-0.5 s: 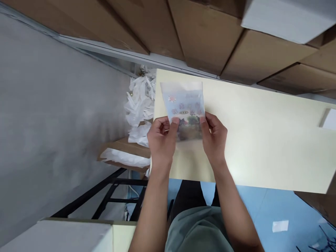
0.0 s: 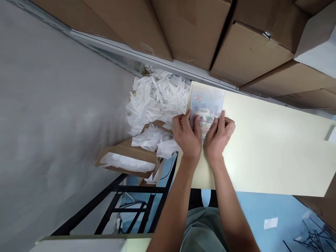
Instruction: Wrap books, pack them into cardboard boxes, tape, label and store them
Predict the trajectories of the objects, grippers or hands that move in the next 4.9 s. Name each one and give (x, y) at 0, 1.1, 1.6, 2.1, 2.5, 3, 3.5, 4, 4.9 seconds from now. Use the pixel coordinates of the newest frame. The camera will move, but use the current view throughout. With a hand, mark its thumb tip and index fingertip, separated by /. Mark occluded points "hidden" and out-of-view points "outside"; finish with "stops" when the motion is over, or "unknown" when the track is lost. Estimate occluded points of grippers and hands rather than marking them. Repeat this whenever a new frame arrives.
book in translucent plastic sleeve: (206, 111) hidden hidden (216, 114) stops
left hand: (197, 117)/(191, 111) outside outside outside outside unknown
right hand: (217, 122)/(222, 106) outside outside outside outside unknown

